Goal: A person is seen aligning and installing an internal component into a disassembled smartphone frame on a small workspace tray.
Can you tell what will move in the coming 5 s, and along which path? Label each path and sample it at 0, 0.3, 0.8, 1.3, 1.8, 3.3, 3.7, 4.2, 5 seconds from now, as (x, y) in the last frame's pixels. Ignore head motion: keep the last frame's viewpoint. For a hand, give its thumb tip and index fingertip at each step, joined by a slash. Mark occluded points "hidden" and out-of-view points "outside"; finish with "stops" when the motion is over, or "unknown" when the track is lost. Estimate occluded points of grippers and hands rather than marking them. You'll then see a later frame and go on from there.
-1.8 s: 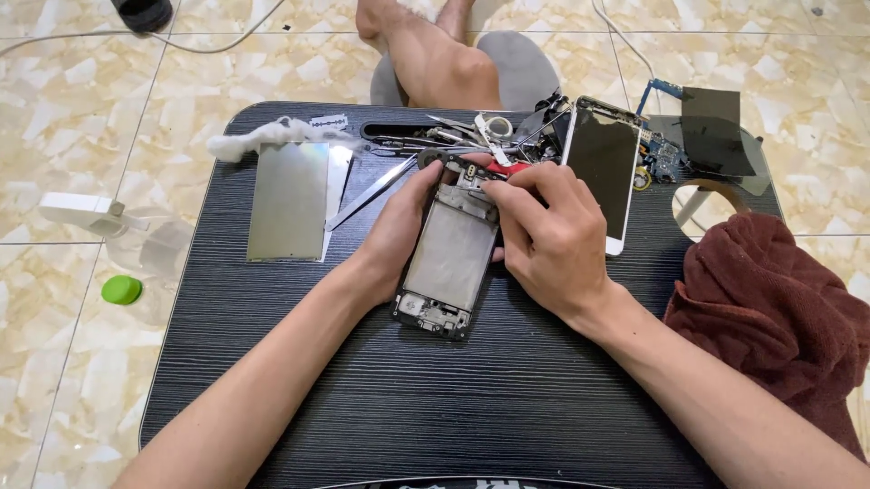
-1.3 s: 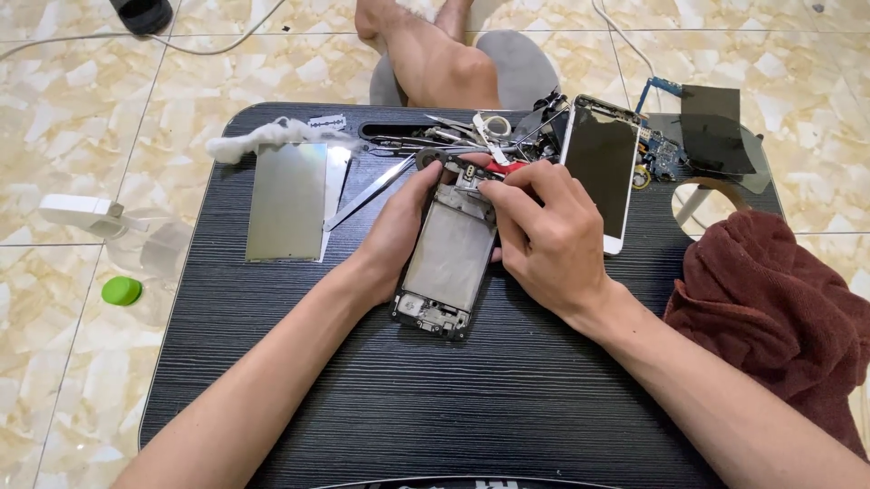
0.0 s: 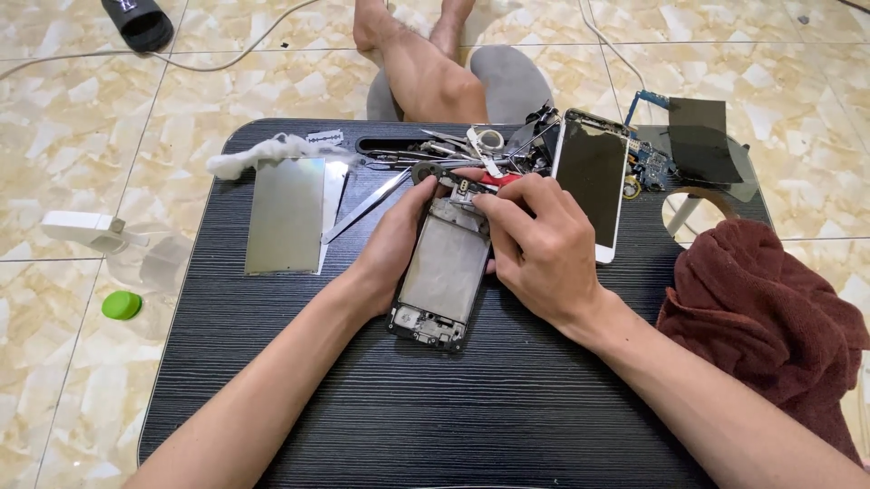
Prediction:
thin metal pry tool: (481, 187) (481, 187) (481, 187) (482, 187) (482, 187) (482, 188) (482, 189) (481, 189) (470, 206)
left hand: (426, 181)/(472, 178) (424, 184)/(467, 179) (426, 180)/(476, 171) (424, 180)/(475, 171) (427, 180)/(477, 172) (427, 182)/(477, 172) (423, 185)/(470, 174) (434, 178)/(481, 168) (416, 168)/(471, 151)

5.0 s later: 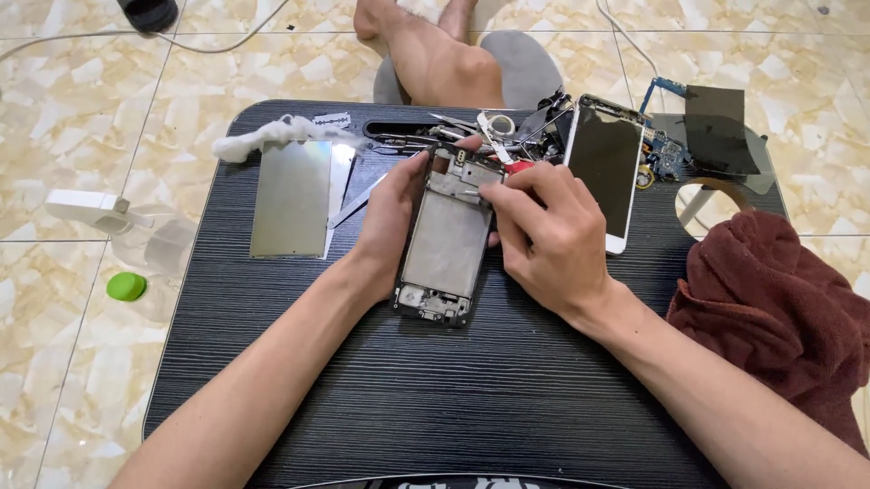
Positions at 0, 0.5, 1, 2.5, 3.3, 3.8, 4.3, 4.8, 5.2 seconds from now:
left hand: (422, 153)/(479, 135) (427, 156)/(484, 144) (429, 159)/(486, 146) (435, 161)/(487, 161) (429, 168)/(477, 169) (428, 167)/(477, 171) (429, 169)/(478, 170) (432, 168)/(480, 165) (439, 154)/(486, 157)

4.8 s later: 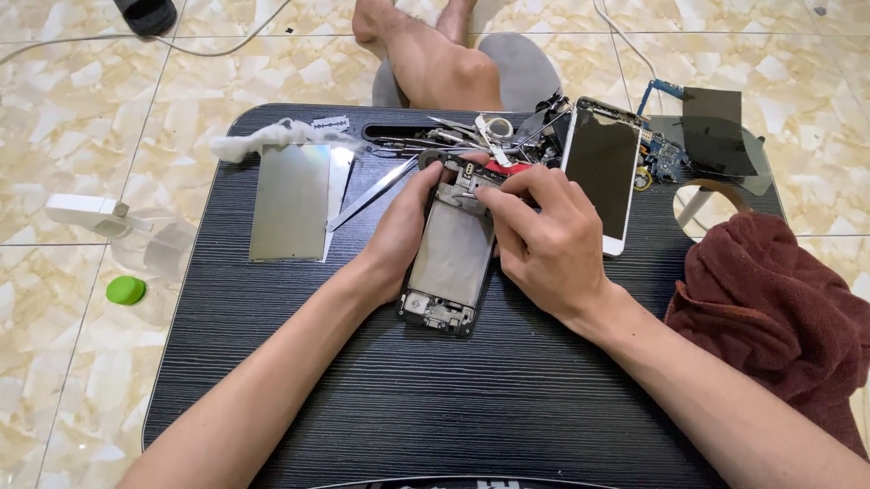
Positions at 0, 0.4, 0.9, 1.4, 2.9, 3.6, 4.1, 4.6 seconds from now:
thin metal pry tool: (474, 196) (474, 196) (473, 196) (489, 182) stops

